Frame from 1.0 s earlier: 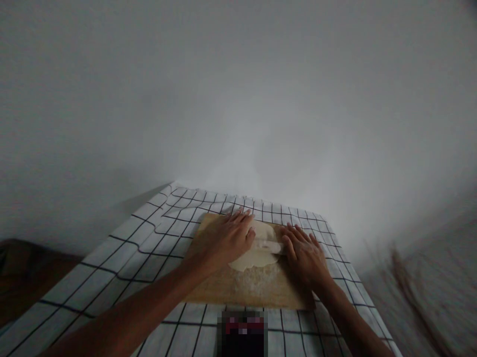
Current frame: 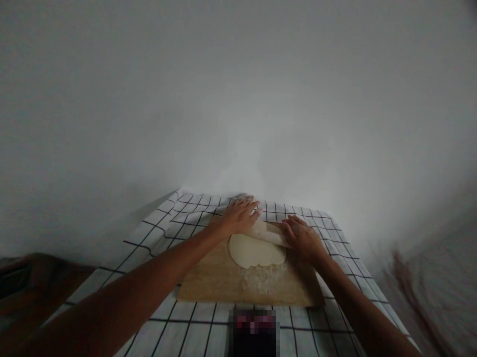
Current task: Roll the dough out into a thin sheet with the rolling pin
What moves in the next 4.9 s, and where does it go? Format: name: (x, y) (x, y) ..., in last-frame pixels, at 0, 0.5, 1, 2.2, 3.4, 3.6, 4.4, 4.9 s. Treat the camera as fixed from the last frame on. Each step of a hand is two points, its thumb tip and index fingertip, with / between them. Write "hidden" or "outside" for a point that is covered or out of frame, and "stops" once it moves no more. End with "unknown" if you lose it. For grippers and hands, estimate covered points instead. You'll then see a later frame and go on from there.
wooden rolling pin: (265, 235) (261, 253) (279, 238) (311, 214) (304, 218) (310, 216) (287, 237) (289, 260)
flat sheet of dough: (256, 248) (256, 248) (256, 248) (253, 262) (252, 255) (254, 255) (245, 262) (245, 262)
left hand: (259, 213)/(261, 205) (251, 250)/(253, 231) (235, 225)/(240, 218) (273, 228)/(263, 229) (263, 226)/(254, 229) (273, 227)/(264, 230) (282, 224)/(280, 213) (285, 278)/(286, 249)
right hand: (285, 224)/(281, 225) (279, 263)/(272, 247) (305, 250)/(304, 242) (325, 237)/(325, 232) (317, 241)/(318, 238) (323, 237)/(322, 247) (312, 236)/(314, 244) (310, 244)/(319, 260)

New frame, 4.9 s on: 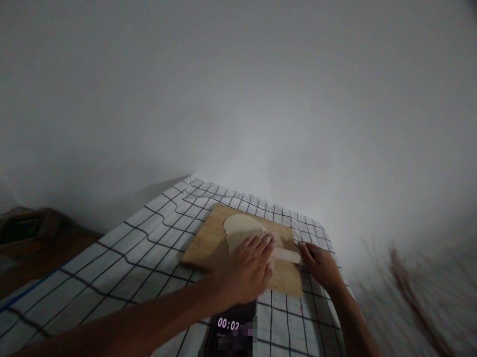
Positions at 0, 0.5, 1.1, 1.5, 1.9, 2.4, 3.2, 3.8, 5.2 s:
wooden rolling pin: (278, 253) (276, 254) (277, 254) (304, 233) (300, 237) (282, 249) (288, 269) (286, 236) (308, 226)
flat sheet of dough: (242, 234) (242, 234) (242, 234) (257, 247) (252, 243) (257, 245) (257, 245) (257, 245) (264, 246)
left hand: (272, 265)/(277, 242) (272, 257)/(279, 240) (270, 247)/(277, 238) (263, 226)/(267, 229) (267, 222)/(259, 225) (283, 223)/(284, 224) (288, 277)/(289, 251) (271, 217)/(273, 218) (268, 227)/(270, 214)
right hand: (299, 244)/(305, 260) (299, 245)/(306, 264) (291, 263)/(300, 274) (313, 251)/(321, 265) (310, 252)/(320, 266) (301, 259)/(320, 276) (302, 279)/(315, 286) (310, 253)/(324, 272) (323, 242)/(329, 264)

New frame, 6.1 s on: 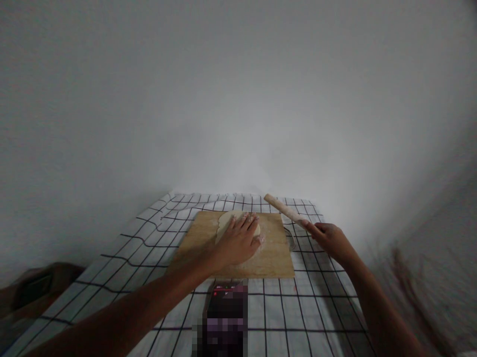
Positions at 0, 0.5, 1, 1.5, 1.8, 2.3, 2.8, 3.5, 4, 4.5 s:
wooden rolling pin: (288, 212) (287, 212) (288, 210) (289, 209) (284, 212) (263, 246) (269, 235) (263, 236) (267, 243) (267, 234)
flat sheet of dough: (237, 228) (234, 239) (221, 239) (243, 233) stops
left hand: (260, 237)/(259, 221) (257, 224)/(258, 224) (251, 212)/(236, 220) (263, 267)/(275, 248) (237, 254)/(248, 246) (233, 224)/(243, 219) (266, 216)/(266, 209) (251, 223)/(253, 213) (251, 232)/(253, 220) (257, 214)/(253, 207)
right hand: (303, 223)/(316, 241) (303, 222)/(315, 241) (306, 221)/(317, 239) (307, 221)/(320, 240) (301, 225)/(316, 243) (282, 248)/(301, 260) (287, 228)/(297, 245) (280, 234)/(292, 238) (279, 252)/(290, 260) (286, 228)/(294, 241)

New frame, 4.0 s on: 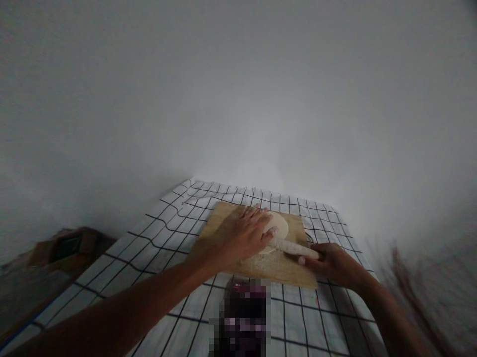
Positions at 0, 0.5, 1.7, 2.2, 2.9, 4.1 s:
wooden rolling pin: (287, 247) (285, 236) (289, 233) (280, 258) (280, 220) (315, 208)
left hand: (271, 233)/(273, 220) (276, 214)/(272, 205) (278, 213)/(275, 202) (267, 245)/(277, 227) (270, 201)/(269, 195) (238, 230)/(244, 229)
right hand: (300, 259)/(310, 268) (308, 235)/(313, 248) (311, 217)/(306, 220) (308, 280)/(301, 256) (297, 199)/(295, 199) (312, 237)/(317, 242)

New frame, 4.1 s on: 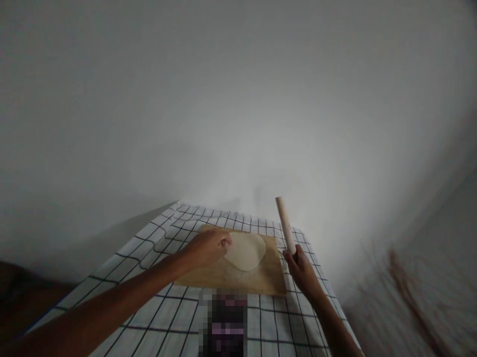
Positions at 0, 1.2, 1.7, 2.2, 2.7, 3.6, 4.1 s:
wooden rolling pin: (286, 228) (287, 221) (290, 221) (289, 221) (295, 220) (296, 221) (263, 249)
flat sheet of dough: (243, 250) (248, 240) (244, 245) (243, 258) (239, 264) (232, 254) (232, 250)
left hand: (226, 248)/(230, 247) (254, 243)/(248, 243) (253, 219)/(248, 222) (253, 250)/(259, 242) (259, 243)/(250, 242) (251, 239)/(257, 228) (241, 220)/(246, 215)
right hand: (284, 250)/(288, 255) (283, 238)/(282, 244) (286, 236)/(284, 243) (286, 237)/(284, 244) (287, 237)/(287, 244) (287, 236)/(288, 245) (277, 254)/(291, 269)

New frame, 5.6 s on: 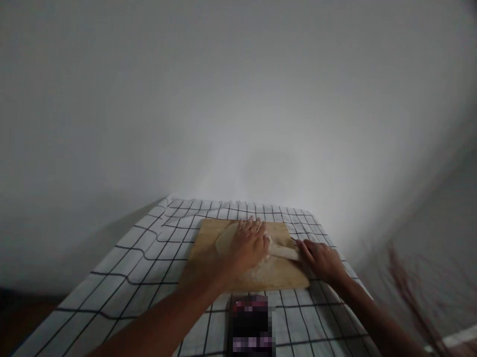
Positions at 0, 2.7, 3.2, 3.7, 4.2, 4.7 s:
wooden rolling pin: (276, 251) (278, 270) (286, 225) (284, 214) stops
flat sheet of dough: (235, 241) (235, 241) (235, 241) (241, 246) (247, 250) hidden
left hand: (265, 237)/(267, 224) (256, 269)/(263, 249) unknown
right hand: (298, 243)/(302, 254) (296, 279)/(310, 290) (292, 248)/(300, 258) (286, 235)/(294, 245) stops

